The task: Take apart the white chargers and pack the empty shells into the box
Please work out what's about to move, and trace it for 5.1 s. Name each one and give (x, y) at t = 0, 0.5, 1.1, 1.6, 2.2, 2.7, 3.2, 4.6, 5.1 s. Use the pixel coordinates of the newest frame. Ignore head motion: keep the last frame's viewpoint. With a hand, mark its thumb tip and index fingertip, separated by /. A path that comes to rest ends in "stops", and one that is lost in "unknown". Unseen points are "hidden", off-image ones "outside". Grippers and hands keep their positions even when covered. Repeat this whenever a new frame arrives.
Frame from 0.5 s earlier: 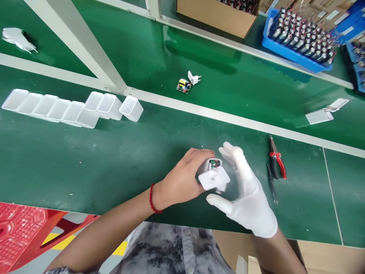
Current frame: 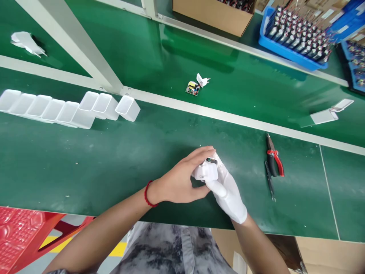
white charger shell: (205, 169) (215, 183) (197, 165) (193, 163) (200, 161) (193, 158) (199, 153) (286, 101) (286, 101)
circuit board with white plug cap: (209, 169) hidden (203, 162) (196, 163) (202, 156) (204, 150) (203, 151) (300, 88) (300, 88)
circuit board with white plug cap: (194, 88) (194, 88) (194, 88) (194, 88) (194, 88) (194, 88) (194, 88) (298, 105) (307, 103)
left hand: (209, 184)/(220, 155) (201, 171)/(214, 163) (203, 172)/(211, 153) (202, 172)/(214, 157) (207, 158)/(209, 152) (182, 156)/(187, 148) (169, 171)/(175, 162) (129, 120)/(125, 101) (129, 118)/(133, 118)
right hand: (207, 176)/(206, 147) (212, 176)/(199, 155) (197, 177)/(195, 159) (198, 178)/(197, 160) (210, 169)/(212, 160) (217, 160)/(216, 151) (219, 160)/(220, 151) (282, 107)/(291, 107) unknown

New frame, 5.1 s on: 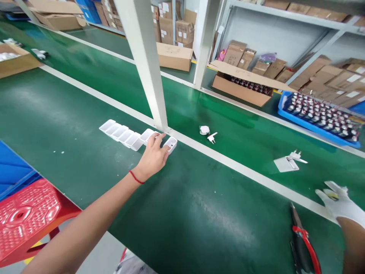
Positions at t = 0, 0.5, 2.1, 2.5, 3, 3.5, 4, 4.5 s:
white charger shell: (170, 145) (191, 183) (208, 210) (209, 210) (209, 211) (211, 213) (206, 192) (206, 196)
circuit board with white plug cap: (327, 186) (335, 191) hidden (212, 202) (213, 205) (215, 207) (203, 184) (202, 188)
circuit board with white plug cap: (206, 132) (206, 132) (206, 132) (206, 132) (206, 132) (206, 132) (283, 172) (243, 193)
left hand: (168, 152)/(170, 152) (191, 197)/(196, 172) (208, 213)/(217, 198) (210, 221)/(219, 195) (214, 213)/(222, 207) (214, 214)/(223, 207) (204, 180)/(209, 178) (206, 189)/(211, 180)

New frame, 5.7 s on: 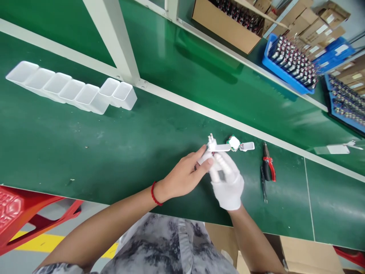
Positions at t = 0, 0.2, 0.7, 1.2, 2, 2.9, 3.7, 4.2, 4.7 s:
white charger shell: (206, 158) (214, 163) (209, 156) (229, 129) (250, 102) stops
circuit board with white plug cap: (214, 148) (207, 142) (202, 139) (229, 115) (257, 90) stops
white charger shell: (125, 95) (125, 95) (125, 95) (125, 95) (125, 96) (205, 155) (207, 161) stops
circuit board with white plug cap: (234, 143) (234, 143) (234, 143) (234, 143) (235, 142) (249, 158) (234, 160) (232, 159) (230, 158)
left hand: (210, 160)/(210, 148) (210, 171)/(211, 147) (204, 165)/(207, 143) (123, 119)/(119, 104) (132, 105)/(127, 97) (214, 169)/(217, 144) (221, 179)/(225, 149) (220, 179)/(226, 149) (218, 176)/(224, 149)
right hand: (210, 165)/(212, 152) (225, 155)/(216, 147) (219, 151)/(210, 143) unknown

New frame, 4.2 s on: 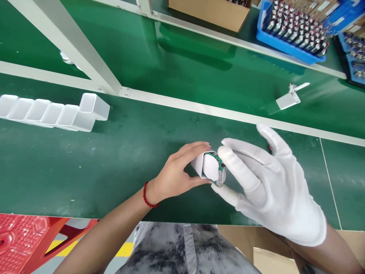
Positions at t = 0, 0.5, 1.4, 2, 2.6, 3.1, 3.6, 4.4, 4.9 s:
white charger shell: (199, 164) (198, 164) (198, 164) (201, 166) (199, 165) (199, 166) (200, 168) (204, 170) (210, 173)
circuit board with white plug cap: (213, 167) (211, 166) (208, 166) (209, 165) (205, 167) (208, 166) (206, 163) (208, 166) (216, 169)
left hand: (214, 183)/(215, 150) (212, 180)/(213, 150) (209, 176)/(212, 150) (211, 181)/(211, 151) (203, 176)/(205, 152) (202, 173)/(208, 154) (203, 169)/(207, 156) (203, 170)/(209, 155) (209, 169)/(215, 155)
right hand: (219, 180)/(211, 162) (216, 177)/(213, 154) (213, 175)/(206, 152) (204, 176)/(197, 155) (197, 174)/(192, 157) (198, 175)/(193, 156) (199, 174)/(193, 164) (200, 174)/(197, 155) (212, 173)/(200, 158)

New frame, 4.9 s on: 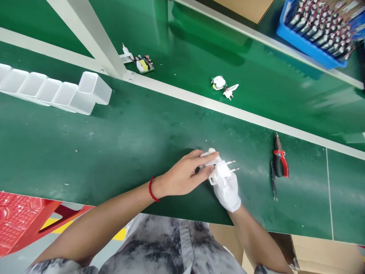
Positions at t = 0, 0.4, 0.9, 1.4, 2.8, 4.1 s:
white charger shell: (212, 172) (213, 160) (232, 150) (234, 145) (282, 116) (299, 103)
circuit board with white plug cap: (221, 169) (219, 152) (234, 133) (234, 127) (306, 104) (314, 92)
circuit board with white plug cap: (220, 83) (220, 83) (220, 83) (220, 83) (220, 83) (345, 131)
circuit board with white plug cap: (144, 64) (144, 64) (144, 64) (144, 64) (144, 64) (286, 88)
left hand: (212, 168)/(219, 153) (213, 149)/(214, 141) (223, 161)/(228, 141) (227, 158)/(235, 136) (207, 96)/(207, 79) (256, 102)/(251, 97)
right hand: (215, 172)/(202, 155) (216, 173)/(222, 151) (243, 152)/(233, 143) (244, 147)/(234, 140) (294, 114)/(293, 106) (303, 143)/(315, 134)

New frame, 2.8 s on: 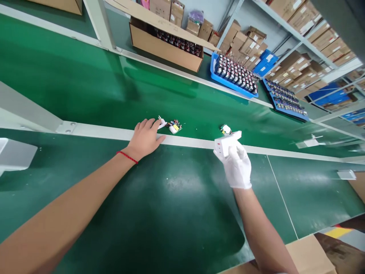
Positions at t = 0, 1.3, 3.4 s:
white charger shell: (223, 147) (236, 130) hidden
circuit board with white plug cap: (234, 137) (242, 122) hidden
circuit board with white plug cap: (226, 130) (255, 155) hidden
circuit board with white plug cap: (174, 126) (207, 131) hidden
left hand: (163, 134)/(161, 119) (208, 132)/(204, 128) outside
right hand: (230, 144)/(229, 136) (248, 161)/(253, 151) outside

